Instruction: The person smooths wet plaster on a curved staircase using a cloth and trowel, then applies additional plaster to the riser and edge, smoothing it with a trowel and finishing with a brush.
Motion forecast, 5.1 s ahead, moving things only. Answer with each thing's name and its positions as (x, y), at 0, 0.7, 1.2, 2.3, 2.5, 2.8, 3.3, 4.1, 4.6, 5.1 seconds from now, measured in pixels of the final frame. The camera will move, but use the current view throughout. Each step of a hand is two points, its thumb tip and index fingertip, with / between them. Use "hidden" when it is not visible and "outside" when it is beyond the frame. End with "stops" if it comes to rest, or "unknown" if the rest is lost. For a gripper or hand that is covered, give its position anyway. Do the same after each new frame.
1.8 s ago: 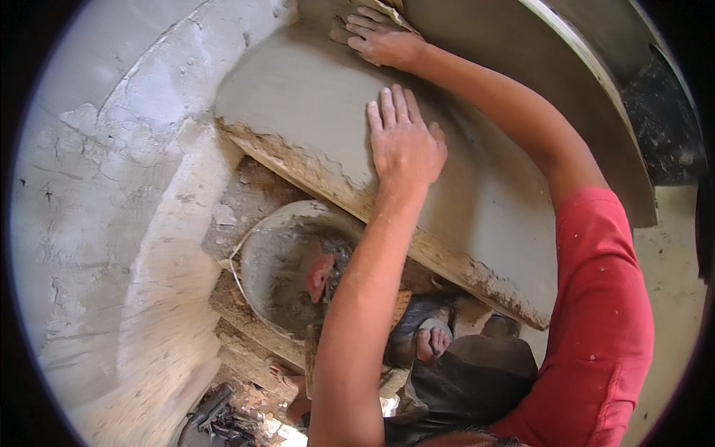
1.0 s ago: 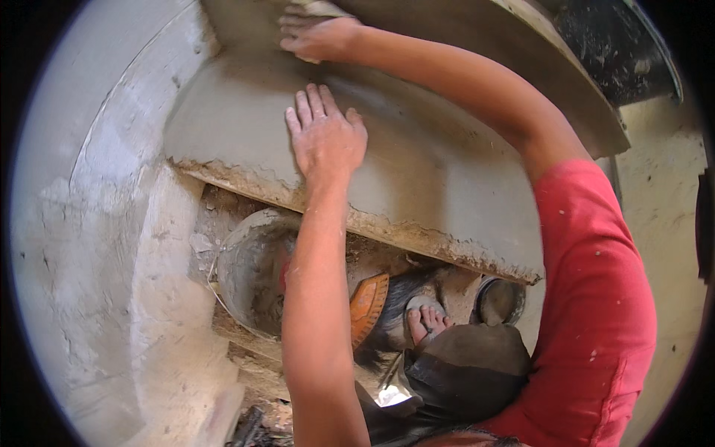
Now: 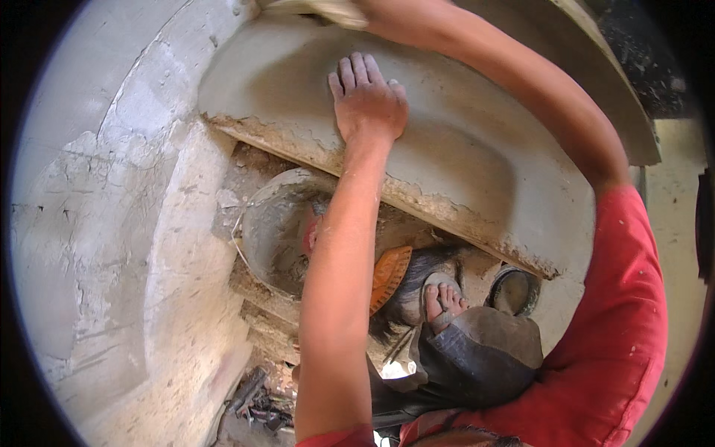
tan smoothing cloth: (318, 11) (375, 210) (397, 300) (427, 255) stops
orange broom head with black bristles: (394, 282) (394, 282) (394, 282) (513, 97) (347, 27) (351, 52) (460, 107) (529, 120) (619, 240) (617, 270)
left hand: (390, 81)/(361, 55) (349, 73)/(343, 75) (319, 67)/(285, 51) (318, 85)/(288, 63) (309, 93)/(286, 67) (301, 97)/(283, 72) (307, 85)/(288, 63) (311, 80)/(291, 59) (322, 75)/(302, 53) (466, 137)/(454, 98)
right hand: (351, 7)/outside (477, 93)/(457, 79) (399, 302)/(392, 281) (556, 214)/(574, 202) (351, 56)/(370, 59) (363, 60)/(367, 62) (467, 116)/(469, 123) (525, 154)/(522, 161) (608, 232)/(606, 234) (606, 258)/(602, 262)

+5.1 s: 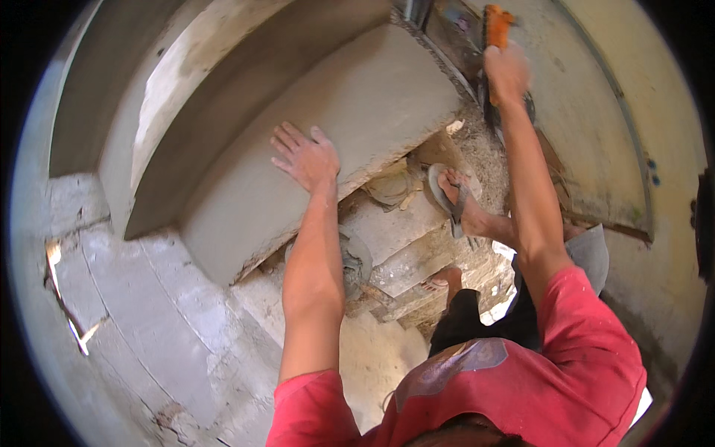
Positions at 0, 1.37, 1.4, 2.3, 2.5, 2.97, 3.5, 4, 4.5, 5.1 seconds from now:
orange broom head with black bristles: (495, 50) (432, 29) (445, 23) (398, 74) (492, 24) (524, 53) (397, 193) stops
black water bucket with yellow handle: outside outside outside outside outside outside outside outside outside (463, 255)
left hand: (313, 130)/(282, 124) (284, 164)/(254, 166) (284, 165)/(254, 165) (277, 169)/(250, 168) unknown
right hand: (481, 50)/(487, 51) (440, 43)/(434, 35) (453, 43)/(447, 33) (425, 81)/(426, 77) (484, 55)/(480, 48) (515, 67)/(519, 65) (399, 176)/(402, 151) outside outside (548, 293)/(537, 251)

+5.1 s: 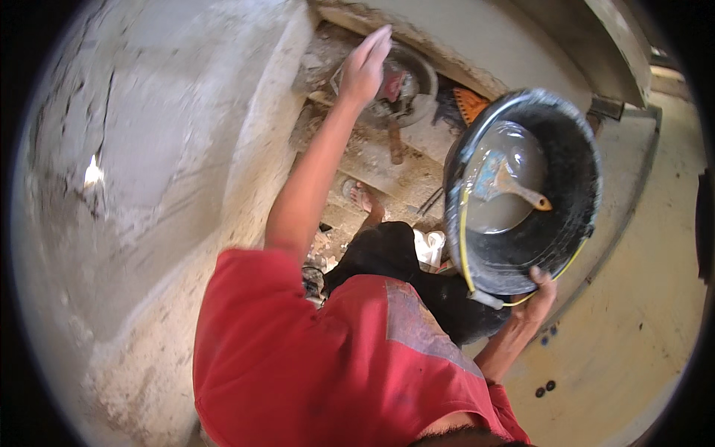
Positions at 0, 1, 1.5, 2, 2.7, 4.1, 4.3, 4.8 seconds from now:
black water bucket with yellow handle: (523, 192) (323, 160) (332, 155) stops
long beige tile with angled end: (614, 28) (614, 28) (614, 28) (614, 28) (606, 18) outside outside outside
left hand: (386, 46)/(387, 33) (322, 301)/(320, 295) (311, 263)/(308, 259) outside outside outside outside outside
right hand: (534, 272)/(542, 246) (353, 166)/(350, 157) (372, 171)/(377, 172) (625, 98)/(620, 94) (628, 94)/(625, 93) (631, 105)/(628, 106) (632, 105)/(628, 105) (633, 87)/(628, 95)

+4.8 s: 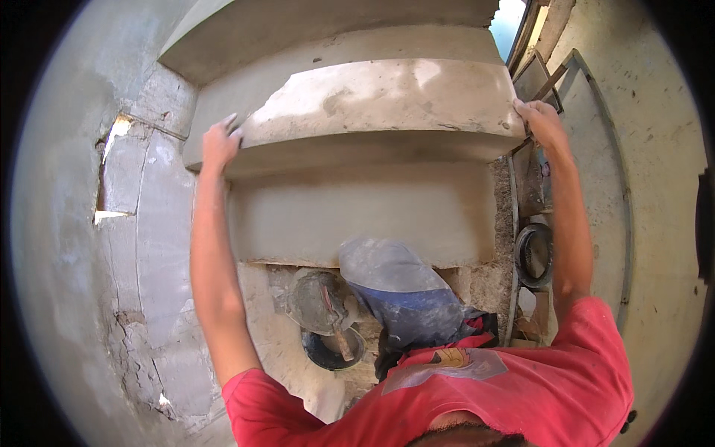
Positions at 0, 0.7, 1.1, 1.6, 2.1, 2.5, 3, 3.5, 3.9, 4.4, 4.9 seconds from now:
long beige tile with angled end: (385, 98) (393, 97) (394, 97) (395, 95) (397, 82) (383, 37) (365, 149) (329, 331) (347, 428) (372, 411) (324, 384)
left hand: (242, 125)/(236, 116) (278, 93)/(267, 91) (277, 93)/(265, 91) (277, 92)/(266, 91) (274, 90)/(265, 89) (256, 137)/(280, 130) (310, 208)/(310, 202) (308, 373)/(298, 361) (352, 429)/(345, 421) (358, 446)/(351, 434) (307, 421)/(284, 392)
right hand: (516, 104)/(522, 118) (504, 90)/(511, 111) (503, 90)/(508, 105) (504, 88)/(509, 101) (509, 63)/(512, 70) outside/(511, 0) (584, 172)/(567, 150) (427, 279)/(423, 243) (375, 428)/(363, 436) (400, 423)/(397, 423) (407, 305)/(392, 281)

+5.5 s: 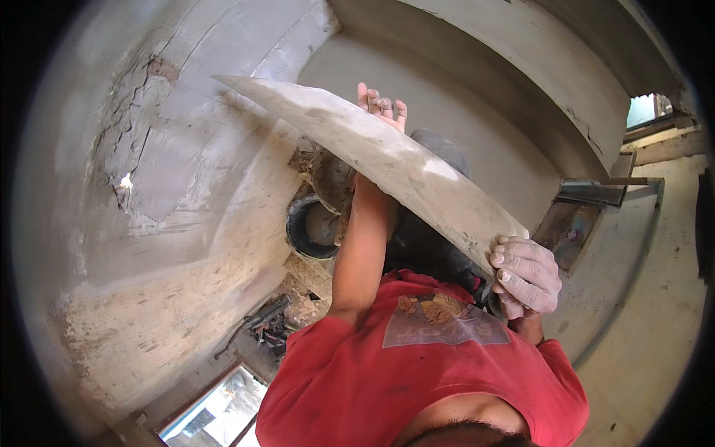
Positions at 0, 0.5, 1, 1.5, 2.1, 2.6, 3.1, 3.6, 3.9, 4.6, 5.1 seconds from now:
long beige tile with angled end: (385, 156) (291, 242) (273, 368) (234, 328) (197, 289) (196, 306) (318, 131) (500, 125) (494, 115) (492, 94) (500, 95)
red plastic scraper: (344, 178) (344, 178) (344, 178) (350, 178) (218, 301) (336, 182) (606, 155) (620, 229) (615, 206) (610, 196) (611, 192)
left hand: (343, 109)/(361, 92) (203, 231)/(206, 226) (213, 381)/(211, 374) (202, 322)/(203, 307) (192, 262)/(199, 247) (160, 291)/(164, 279) (215, 136)/(239, 130) (427, 81)/(457, 63) (432, 81)/(456, 65) (461, 69)/(458, 90) (472, 65)/(459, 90)
right hand: (487, 287)/(496, 272) (441, 267)/(436, 247) (355, 181)/(359, 175) (364, 168)/(367, 165) (286, 300)/(266, 287) (349, 187)/(355, 182) (580, 179)/(574, 161) (606, 246)/(612, 241) (603, 220)/(610, 215) (600, 207)/(610, 208) (601, 206)/(609, 209)

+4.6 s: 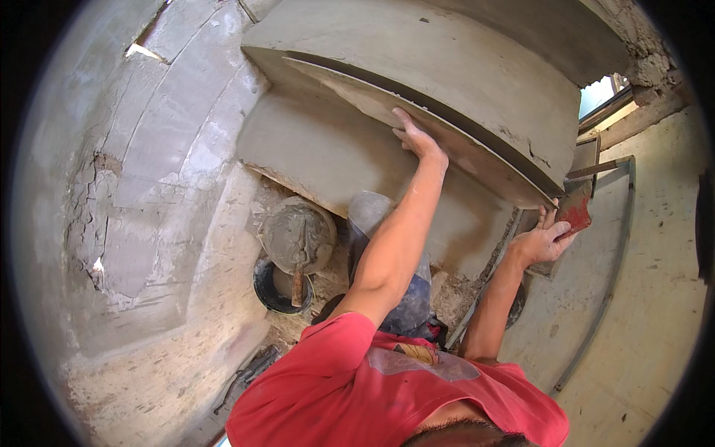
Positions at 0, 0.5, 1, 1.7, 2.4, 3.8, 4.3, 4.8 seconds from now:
long beige tile with angled end: (430, 129) (439, 128) (437, 127) (446, 131) (436, 125) (439, 111) (435, 117) (437, 119)
red plastic scraper: (574, 211) (575, 207) (576, 201) (579, 201) (502, 232) (457, 218) stops
gray mortar bucket with trowel: (298, 236) (298, 236) (298, 236) (298, 236) (298, 236) (307, 234) (299, 241) (301, 253)
left hand: (393, 109)/(398, 128) (404, 102)/(399, 128) (405, 99)/(401, 121) (405, 100)/(404, 108) (413, 97)/(411, 112) (268, 225)/(270, 228) (281, 233)/(283, 250) (262, 227)/(255, 248)
right hand: (566, 223)/(577, 219) (566, 220)/(577, 220) (565, 219)/(575, 215) (565, 218)/(576, 213) (518, 242)/(512, 238) (484, 137)/(476, 146) (476, 137)/(471, 146) (470, 138)/(469, 147)

